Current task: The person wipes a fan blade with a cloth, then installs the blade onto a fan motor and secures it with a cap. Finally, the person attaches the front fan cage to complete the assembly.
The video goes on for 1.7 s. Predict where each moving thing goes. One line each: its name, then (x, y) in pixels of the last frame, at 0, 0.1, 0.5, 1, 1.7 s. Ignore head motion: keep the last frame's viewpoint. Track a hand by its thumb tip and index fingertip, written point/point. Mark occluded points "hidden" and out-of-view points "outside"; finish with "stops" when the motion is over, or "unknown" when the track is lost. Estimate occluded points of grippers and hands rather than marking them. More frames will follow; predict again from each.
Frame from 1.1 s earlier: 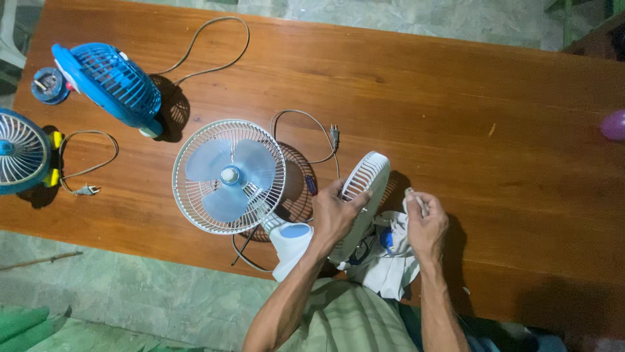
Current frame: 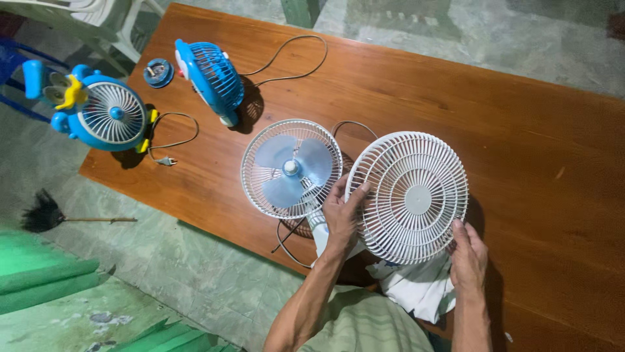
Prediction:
white front fan cage: (410, 198) (404, 198) (387, 200) (320, 192) (272, 165)
left hand: (364, 186)/(357, 175) (356, 188)/(347, 174) (332, 198)/(322, 181) (276, 205)/(253, 198) (236, 172)/(222, 168)
right hand: (458, 222)/(450, 216) (455, 221)/(448, 214) (439, 219)/(438, 210) (373, 195)/(379, 184) (312, 163)/(328, 158)

